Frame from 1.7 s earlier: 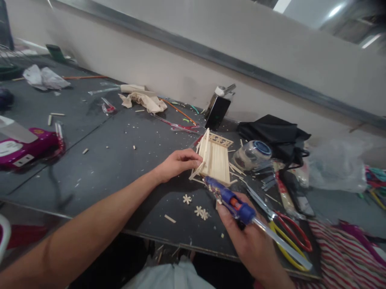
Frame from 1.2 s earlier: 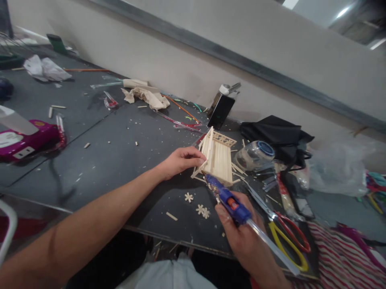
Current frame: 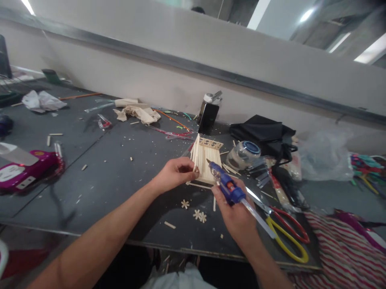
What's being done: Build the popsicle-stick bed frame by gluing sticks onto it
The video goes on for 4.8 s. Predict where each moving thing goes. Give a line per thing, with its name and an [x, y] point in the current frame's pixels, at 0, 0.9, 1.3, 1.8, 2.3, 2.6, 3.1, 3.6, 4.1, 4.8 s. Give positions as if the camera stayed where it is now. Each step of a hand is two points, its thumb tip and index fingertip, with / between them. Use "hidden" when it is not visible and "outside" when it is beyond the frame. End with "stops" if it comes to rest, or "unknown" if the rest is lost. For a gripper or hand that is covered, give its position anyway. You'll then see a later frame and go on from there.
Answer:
blue hot glue gun: [227, 185] [215, 183] [217, 182] [230, 200] [224, 201] [221, 199] [221, 200] [222, 201] [222, 200] [222, 204]
short wooden stick piece: [195, 168] [189, 162] [185, 163] [181, 163] [184, 172] [186, 174] stops
left hand: [200, 177]/[196, 176] [198, 176]/[196, 174] [194, 170]/[191, 170] [186, 171]/[186, 169] [192, 186]/[190, 179] [194, 185]/[192, 183] stops
right hand: [216, 187]/[222, 183] [210, 185]/[212, 179] [211, 183]/[212, 178] [215, 201]/[221, 196] [210, 205]/[219, 201] [207, 203]/[217, 201] [207, 204]/[216, 201] [207, 205]/[216, 203] stops

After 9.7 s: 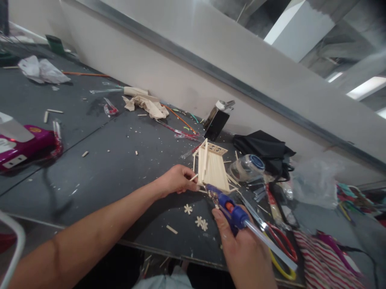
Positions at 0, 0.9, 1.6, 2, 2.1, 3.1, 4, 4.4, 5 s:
blue hot glue gun: [230, 208] [232, 209] [233, 209] [236, 209] [235, 210] [238, 211] [244, 214] [248, 217] [235, 248]
short wooden stick piece: [194, 177] [194, 176] [194, 176] [195, 176] [195, 176] [194, 176] [189, 172] [189, 182] [204, 197]
left hand: [202, 189]/[197, 187] [203, 187]/[198, 185] [204, 189]/[197, 187] [204, 189]/[198, 186] [204, 189]/[198, 186] [203, 188]/[198, 186] [191, 177]/[192, 174] [192, 181]/[191, 178] [205, 195]/[201, 189]
right hand: [221, 211]/[220, 214] [221, 210]/[222, 216] [222, 212]/[222, 217] [226, 212]/[226, 214] [224, 211]/[224, 214] [226, 213]/[225, 214] [231, 215]/[229, 214] [233, 218]/[232, 218] [246, 240]/[230, 230]

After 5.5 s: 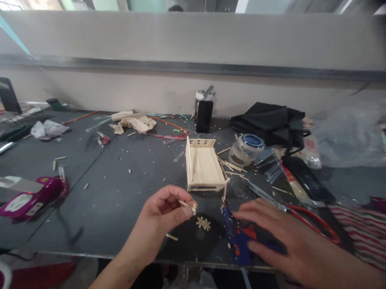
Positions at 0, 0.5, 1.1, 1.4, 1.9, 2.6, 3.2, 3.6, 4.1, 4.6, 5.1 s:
short wooden stick piece: [188, 206] [197, 211] [196, 215] [196, 215] [197, 212] [204, 221] [207, 216] [208, 220] [204, 207] [197, 187] [191, 176]
left hand: [194, 209]/[190, 203] [206, 218]/[204, 200] [202, 216]/[200, 187] [203, 217]/[193, 185] [203, 217]/[185, 171] [210, 230]/[188, 163] [217, 229]/[212, 231] [216, 232]/[211, 239] [209, 219]/[205, 234] [198, 197]/[195, 202] [193, 190]/[190, 177]
right hand: [249, 243]/[231, 218] [207, 219]/[206, 219] [204, 222]/[208, 224] [204, 224]/[207, 227] [201, 220]/[206, 225] [200, 216]/[203, 213] [207, 201]/[209, 208] [208, 207]/[213, 214] [207, 213]/[205, 207] [198, 189]/[198, 191] [193, 177]/[191, 180]

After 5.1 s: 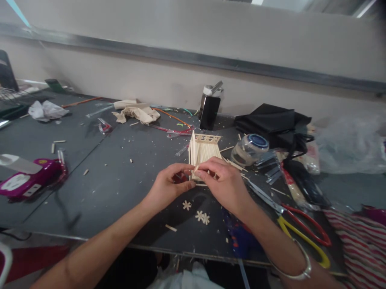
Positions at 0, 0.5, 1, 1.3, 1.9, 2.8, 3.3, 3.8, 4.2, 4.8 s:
left hand: [196, 184]/[194, 171] [195, 180]/[193, 177] [193, 179]/[194, 177] [193, 180]/[193, 177] [195, 179]/[193, 177] [192, 179]/[193, 178] [192, 178]/[192, 178] [190, 178]/[193, 178] [190, 179]/[193, 178] [193, 180]/[192, 175]
right hand: [197, 171]/[195, 174] [198, 173]/[194, 176] [197, 172]/[193, 175] [197, 171]/[193, 174] [196, 172]/[194, 175] [196, 172]/[192, 175] [196, 174]/[191, 170] [194, 173]/[192, 173] [195, 173]/[192, 176] [205, 174]/[199, 171]

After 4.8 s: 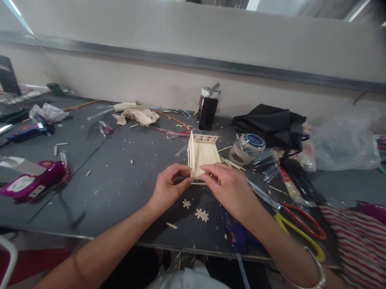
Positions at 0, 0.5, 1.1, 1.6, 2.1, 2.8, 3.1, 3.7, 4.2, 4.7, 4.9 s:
blue hot glue gun: [236, 236] [236, 236] [236, 236] [236, 236] [236, 236] [236, 236] [236, 236] [236, 236] [236, 236] [249, 231] [256, 234]
right hand: [204, 173]/[198, 170] [199, 172]/[194, 172] [199, 172]/[194, 174] [199, 171]/[194, 173] [199, 172]/[196, 176] [198, 171]/[193, 174] [198, 172]/[193, 174] [202, 171]/[195, 168] [268, 238]/[250, 210] [257, 243]/[251, 208] [257, 240]/[253, 208]

